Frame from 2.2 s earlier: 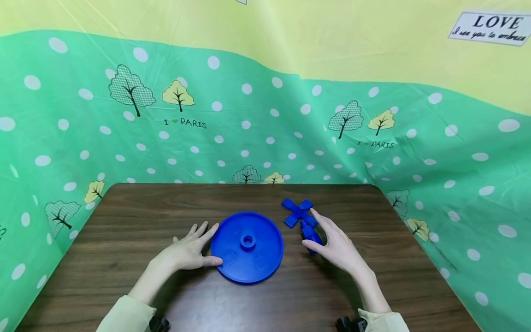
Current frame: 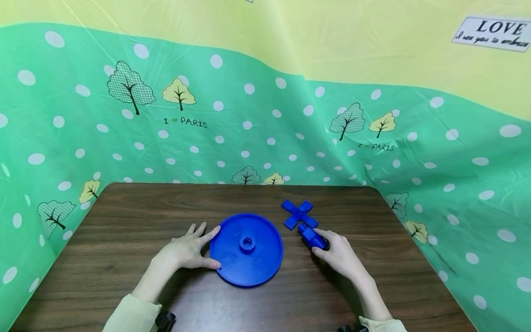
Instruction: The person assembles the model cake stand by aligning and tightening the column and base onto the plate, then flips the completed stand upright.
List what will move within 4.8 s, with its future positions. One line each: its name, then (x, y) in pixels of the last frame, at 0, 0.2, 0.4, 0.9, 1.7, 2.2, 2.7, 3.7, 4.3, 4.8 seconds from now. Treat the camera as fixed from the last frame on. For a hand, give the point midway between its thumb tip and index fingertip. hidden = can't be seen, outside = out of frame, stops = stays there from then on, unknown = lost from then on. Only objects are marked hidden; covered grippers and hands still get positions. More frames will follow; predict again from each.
blue cylindrical column: (313, 238) (314, 235) (316, 232) (311, 220) (290, 203) (275, 210) (263, 215) (251, 230) (250, 234) (250, 235)
right hand: (323, 239) (324, 237) (324, 232) (319, 220) (301, 203) (285, 205) (270, 210) (256, 223) (251, 229) (251, 231)

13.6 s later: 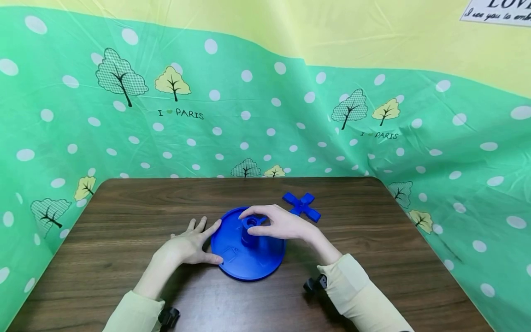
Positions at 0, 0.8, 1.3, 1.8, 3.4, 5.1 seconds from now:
right hand: (251, 226) (251, 226) (252, 228) (252, 227) (310, 203) (320, 214)

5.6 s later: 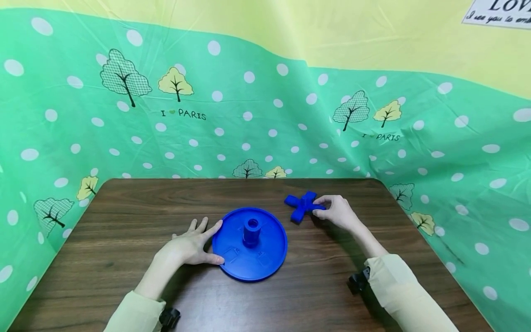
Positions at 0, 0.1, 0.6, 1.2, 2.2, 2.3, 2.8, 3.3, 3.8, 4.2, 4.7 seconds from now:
blue cross-shaped base: (303, 206) (304, 203) (307, 198) (305, 187) (278, 188) (274, 190) (260, 203) (254, 209) (252, 214) stops
right hand: (323, 209) (323, 207) (325, 200) (323, 189) (302, 189) (298, 191) (284, 201) (279, 207) (278, 214) (276, 221) (279, 217)

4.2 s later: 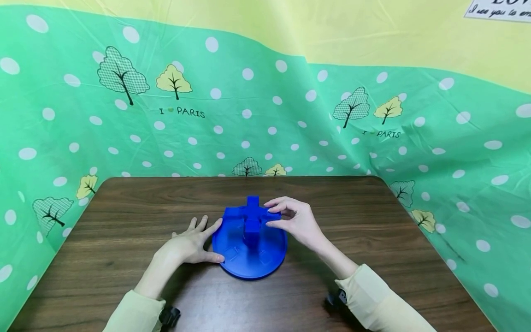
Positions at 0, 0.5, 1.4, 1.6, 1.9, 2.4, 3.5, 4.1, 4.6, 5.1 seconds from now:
right hand: (276, 219) (278, 215) (281, 224) (284, 213) (273, 202) (270, 205) (281, 203) (264, 198) (277, 206) (286, 224)

